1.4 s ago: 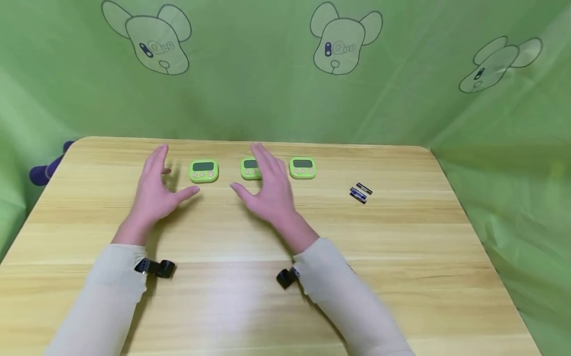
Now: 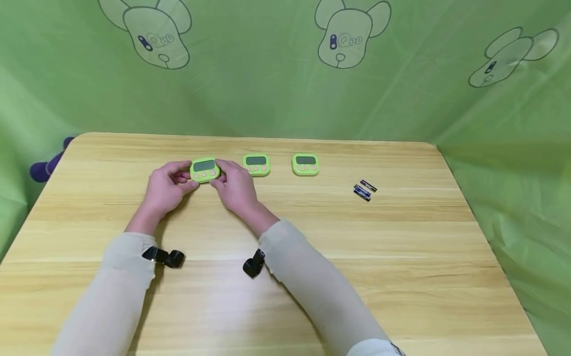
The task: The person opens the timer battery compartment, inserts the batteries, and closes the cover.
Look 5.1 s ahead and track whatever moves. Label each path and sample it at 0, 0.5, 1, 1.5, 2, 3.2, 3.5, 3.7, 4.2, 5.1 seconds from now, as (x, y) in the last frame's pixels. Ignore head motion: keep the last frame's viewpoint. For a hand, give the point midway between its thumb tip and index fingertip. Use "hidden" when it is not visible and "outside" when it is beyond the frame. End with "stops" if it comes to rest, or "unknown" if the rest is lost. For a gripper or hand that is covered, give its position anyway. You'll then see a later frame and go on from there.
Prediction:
green digital timer: (204, 170) (214, 185) (251, 198) (269, 199) (266, 202) (261, 205) stops
green battery cover: hidden hidden hidden hidden (276, 202) (283, 205) (290, 206) (298, 206) stops
left hand: (210, 174) (219, 190) (255, 202) (272, 202) stops
right hand: (228, 169) (238, 184) (277, 200) (292, 205) (293, 209) (295, 202) (303, 200) (310, 201) (315, 201) (366, 200)

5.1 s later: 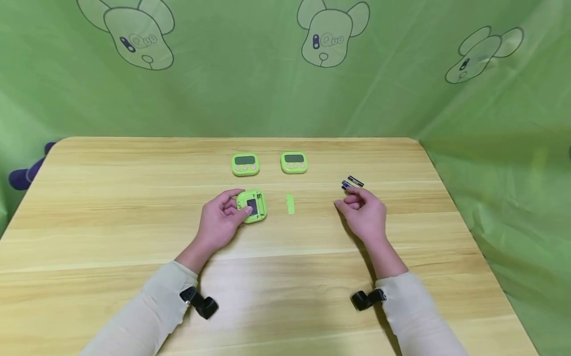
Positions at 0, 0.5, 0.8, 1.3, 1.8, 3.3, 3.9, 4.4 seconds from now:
black and blue AAA battery: (348, 190) (346, 196) (347, 198) (348, 198) (339, 199) (265, 212) (261, 209) (261, 208)
right hand: (354, 196) (354, 195) (353, 197) (358, 198) (349, 200) (278, 213) (276, 209) (275, 207)

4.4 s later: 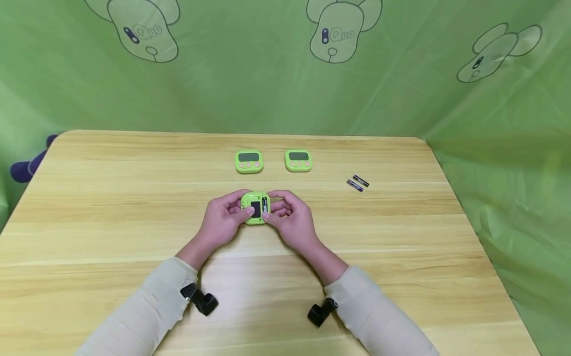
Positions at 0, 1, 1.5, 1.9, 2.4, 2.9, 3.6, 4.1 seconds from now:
green digital timer: (255, 208) (254, 207) (255, 206) (255, 207) (255, 208) (253, 207) (250, 194) (246, 194)
green battery cover: (294, 200) (294, 200) (286, 201) (269, 206) (266, 207) (262, 206) hidden hidden
left hand: (268, 201) (266, 199) (266, 199) (266, 200) (266, 200) (265, 197) (256, 191) (250, 190)
right hand: (279, 205) (308, 196) (299, 202) (284, 204) (282, 203) (277, 202) (275, 198) (275, 190)

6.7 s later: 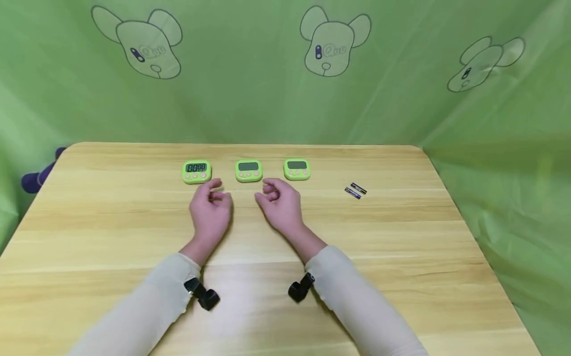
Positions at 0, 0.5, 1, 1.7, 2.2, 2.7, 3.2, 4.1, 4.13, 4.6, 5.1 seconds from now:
green digital timer: (249, 170) (249, 170) (250, 173) (258, 197) (257, 205) stops
green battery cover: hidden hidden hidden hidden (267, 204) (266, 207) (269, 205) (288, 203) (290, 203) stops
left hand: (239, 187) (254, 172) (254, 176) (262, 192) (266, 200) stops
right hand: (271, 188) (273, 171) (273, 174) (279, 204) (284, 198) (280, 201) (282, 200) (303, 200) (304, 200) (323, 199) (361, 195)

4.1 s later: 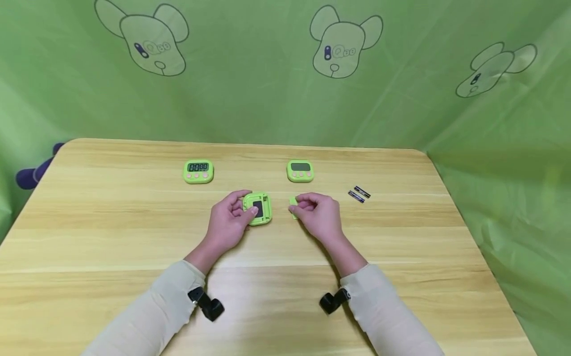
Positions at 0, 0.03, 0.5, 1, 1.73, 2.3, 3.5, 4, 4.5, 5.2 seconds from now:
black and blue AAA battery: (356, 197) (356, 197) (356, 197) (356, 197) (351, 193) (349, 191) (293, 210) (273, 208) (268, 212) (266, 206)
right hand: (307, 203) (307, 203) (327, 202) (365, 199) (364, 195) (362, 194) (305, 214) (286, 212) (284, 217) (282, 208)

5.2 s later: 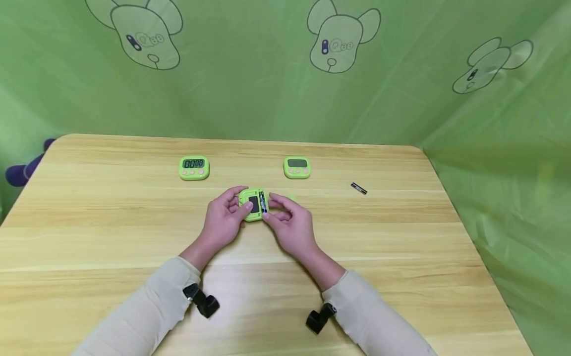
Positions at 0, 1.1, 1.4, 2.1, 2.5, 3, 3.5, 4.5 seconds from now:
green digital timer: (253, 205) (253, 205) (254, 206) (255, 205) (254, 206) (255, 208) (250, 200) (252, 180)
green battery cover: (293, 199) (293, 202) (292, 202) (270, 206) (266, 205) (265, 208) (259, 200) hidden
left hand: (264, 195) (266, 196) (266, 196) (266, 196) (267, 197) (267, 199) (261, 190) (257, 182)
right hand: (279, 205) (307, 201) (307, 200) (289, 202) (284, 201) (280, 203) (272, 203) (278, 179)

